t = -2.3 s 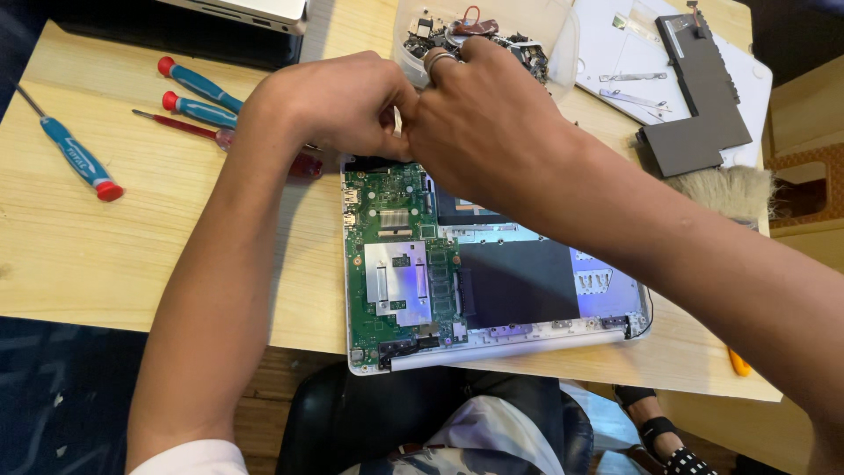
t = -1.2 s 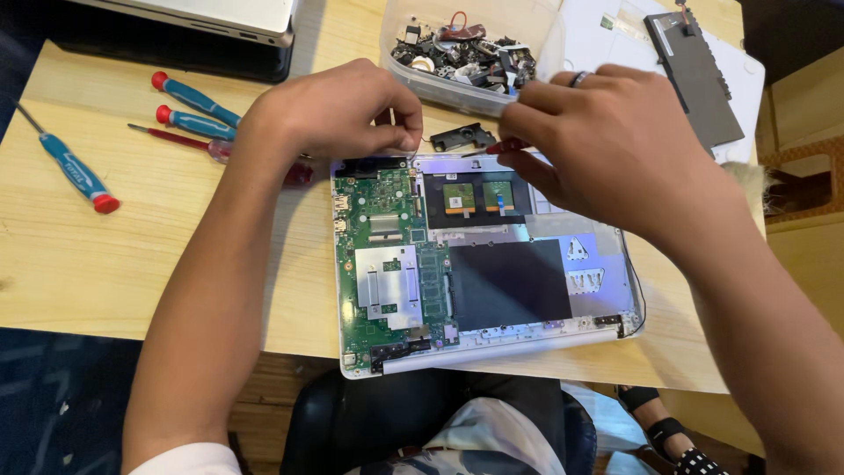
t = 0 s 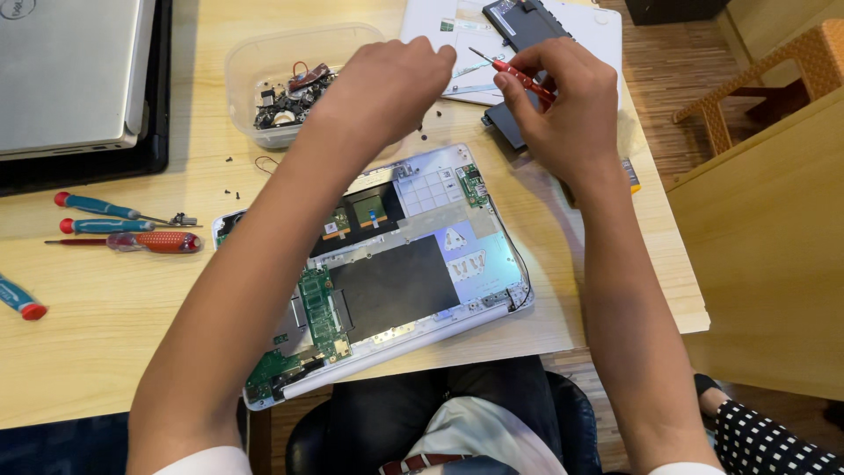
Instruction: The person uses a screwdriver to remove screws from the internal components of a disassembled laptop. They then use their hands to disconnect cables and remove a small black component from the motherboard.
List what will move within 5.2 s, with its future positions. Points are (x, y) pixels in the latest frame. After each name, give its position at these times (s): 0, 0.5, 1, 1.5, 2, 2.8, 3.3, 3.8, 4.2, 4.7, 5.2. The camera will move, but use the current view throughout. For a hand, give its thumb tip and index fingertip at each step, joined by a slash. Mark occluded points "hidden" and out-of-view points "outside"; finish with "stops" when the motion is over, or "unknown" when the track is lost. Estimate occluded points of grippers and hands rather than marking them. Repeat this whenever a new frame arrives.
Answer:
small red precision screwdriver: (517, 75) (409, 142) (251, 200) (212, 205) (215, 217) hidden hidden hidden hidden hidden hidden
left hand: (397, 97)/(424, 81) (243, 188)/(225, 201) (185, 212)/(201, 229) (178, 216)/(198, 230) (184, 222)/(196, 231) (181, 238)/(181, 226) (174, 218)/(178, 227) (205, 227)/(204, 228) (174, 217)/(194, 226) (188, 233)/(173, 224) (176, 209)/(161, 217)
right hand: (502, 72)/(514, 76) (402, 149)/(405, 140) (238, 204)/(274, 186) (204, 195)/(239, 179) (214, 215)/(242, 194) (193, 203)/(215, 224) (190, 239)/(226, 228) (226, 192)/(247, 218) (212, 204)/(236, 230) (190, 207)/(170, 223) (183, 181)/(192, 196)

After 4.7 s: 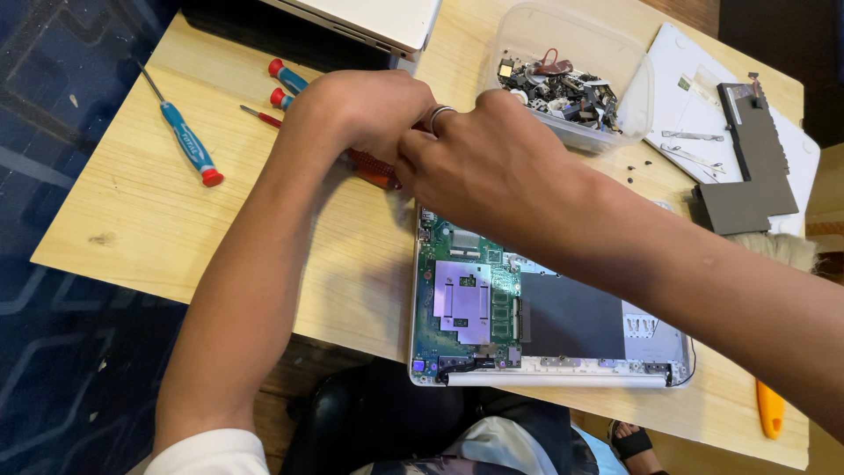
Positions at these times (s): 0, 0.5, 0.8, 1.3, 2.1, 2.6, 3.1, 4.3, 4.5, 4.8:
small red precision screwdriver: hidden hidden (498, 147) (692, 188) (737, 192) (723, 197) (711, 201) (704, 204) (705, 205) (696, 208)
left hand: (395, 169)/(386, 153) (412, 142)/(400, 146) (451, 152)/(472, 159) (549, 160)/(550, 169) (616, 155)/(608, 167) (531, 196)/(522, 172) (469, 193)/(466, 181) (464, 192)/(458, 175) (469, 191)/(464, 177) (465, 194)/(458, 181)
right hand: (445, 152)/(408, 157) (476, 130)/(477, 148) (506, 133)/(542, 133) (687, 188)/(693, 190) (735, 190)/(738, 194) (719, 192)/(723, 193) (706, 197)/(710, 197) (700, 205)/(701, 202) (700, 206)/(702, 202) (695, 207)/(695, 207)

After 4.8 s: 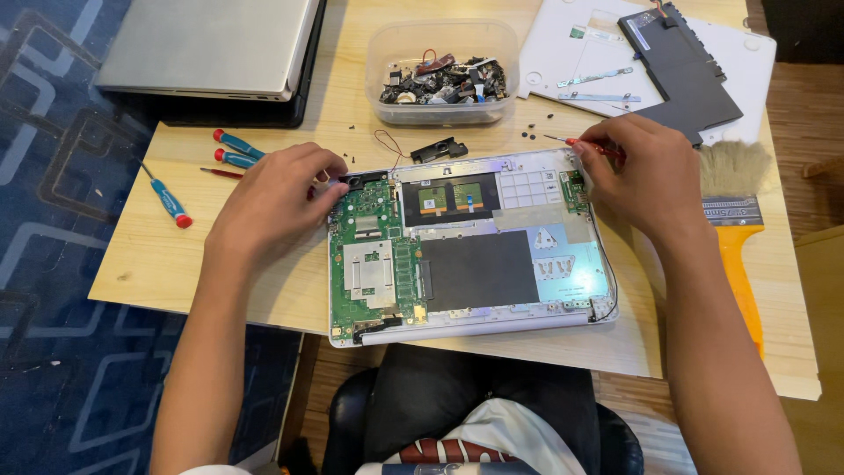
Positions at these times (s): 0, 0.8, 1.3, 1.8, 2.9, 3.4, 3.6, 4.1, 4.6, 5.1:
small red precision screwdriver: (584, 145) (556, 160) (550, 164) (496, 173) (396, 167) hidden hidden hidden hidden hidden
left hand: (341, 188)/(341, 179) (352, 184)/(339, 180) (305, 154)/(311, 152) (386, 170)/(382, 172) (383, 181)/(372, 173) (379, 180)/(372, 174) (374, 176)/(369, 171) (376, 179)/(369, 172) (377, 177)/(374, 168) (377, 164)/(383, 170)
right hand: (580, 145)/(585, 145) (546, 161)/(554, 159) (542, 165)/(549, 161) (494, 180)/(500, 177) (402, 165)/(413, 162) (390, 151)/(405, 160) (373, 147)/(377, 159) (377, 152)/(391, 163) (385, 144)/(380, 158) (382, 149)/(410, 154)

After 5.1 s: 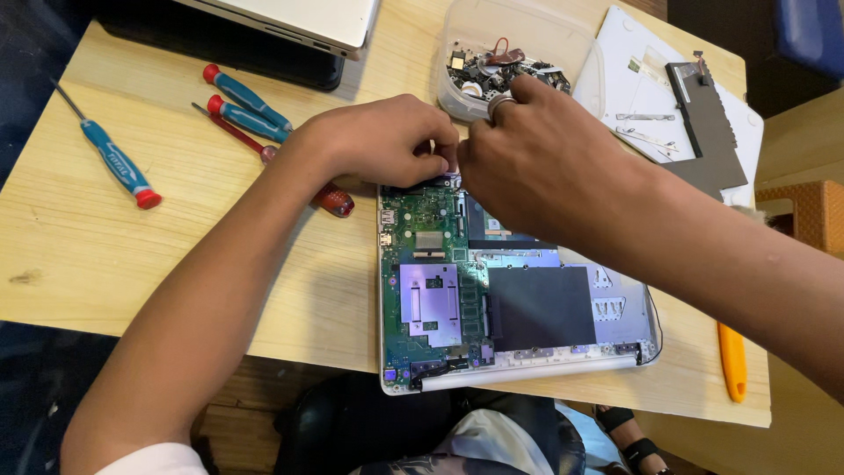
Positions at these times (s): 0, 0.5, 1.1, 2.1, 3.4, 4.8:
small red precision screwdriver: hidden hidden hidden (495, 158) (490, 208) (426, 175)
left hand: (444, 165)/(443, 173) (444, 164)/(438, 172) (441, 160)/(439, 172) (452, 138)/(442, 145) (339, 189)/(346, 183) (387, 190)/(389, 173)
right hand: (477, 156)/(507, 170) (490, 146)/(499, 173) (476, 154)/(487, 158) (504, 159)/(527, 146) (489, 215)/(491, 205) (432, 172)/(450, 166)

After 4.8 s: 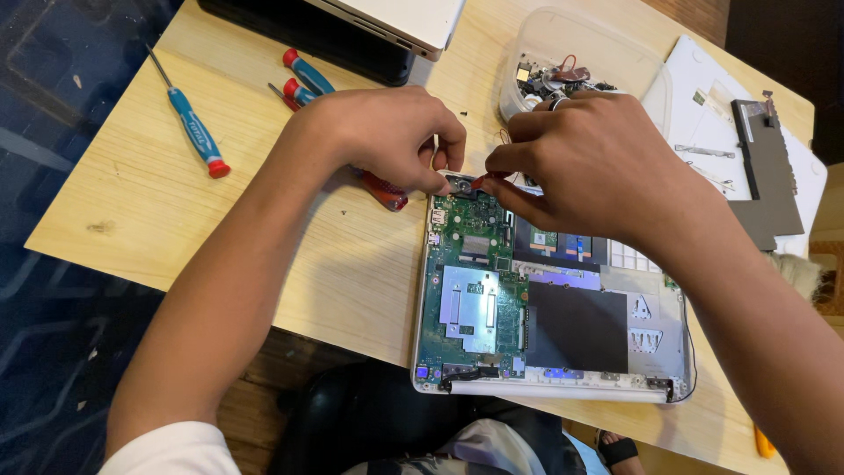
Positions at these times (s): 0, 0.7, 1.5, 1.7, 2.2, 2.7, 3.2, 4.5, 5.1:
left hand: (440, 190)/(443, 174) (432, 185)/(432, 176) (416, 161)/(420, 176) (435, 188)/(442, 177) (430, 183)/(430, 180) (419, 164)/(412, 166) (425, 176)/(402, 169) (441, 185)/(445, 175) (419, 184)/(439, 183)
right hand: (491, 179)/(507, 175) (503, 170)/(500, 187) (461, 178)/(480, 204) (487, 177)/(513, 212) (493, 163)/(510, 201) (477, 174)/(474, 174) (470, 166)/(457, 173) (490, 178)/(495, 202) (485, 169)/(477, 183)

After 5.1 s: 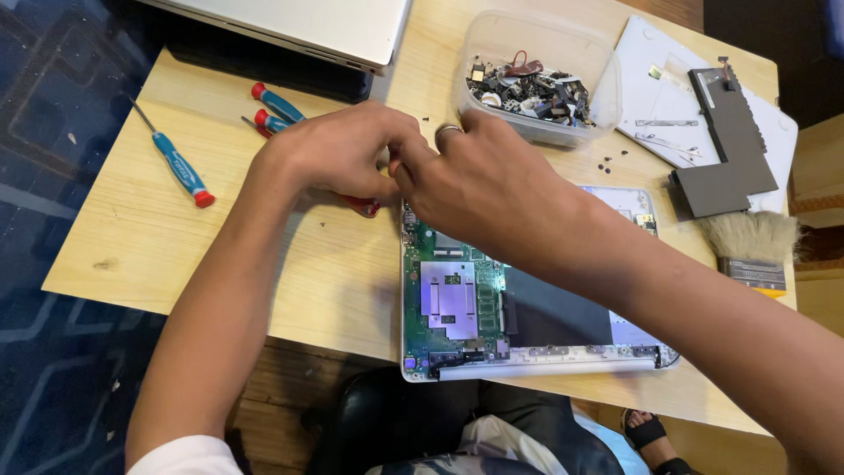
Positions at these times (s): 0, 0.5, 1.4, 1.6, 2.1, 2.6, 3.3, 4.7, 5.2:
small red precision screwdriver: hidden hidden (520, 194) (521, 192) (464, 207) (481, 193) (496, 192) (525, 166) (524, 167)
left hand: (384, 190)/(403, 186) (407, 195)/(413, 185) (427, 190)/(412, 192) (421, 202)/(410, 200) (403, 169)/(400, 164) (430, 191)/(449, 179) (326, 229)/(332, 221) (478, 175)/(489, 195) (453, 183)/(468, 200)
right hand: (438, 167)/(433, 181) (470, 171)/(479, 173) (526, 192)/(531, 193) (531, 191)/(534, 190) (466, 206)/(476, 203) (487, 197)/(491, 192) (500, 197)/(506, 191) (534, 171)/(539, 167) (535, 171)/(540, 169)

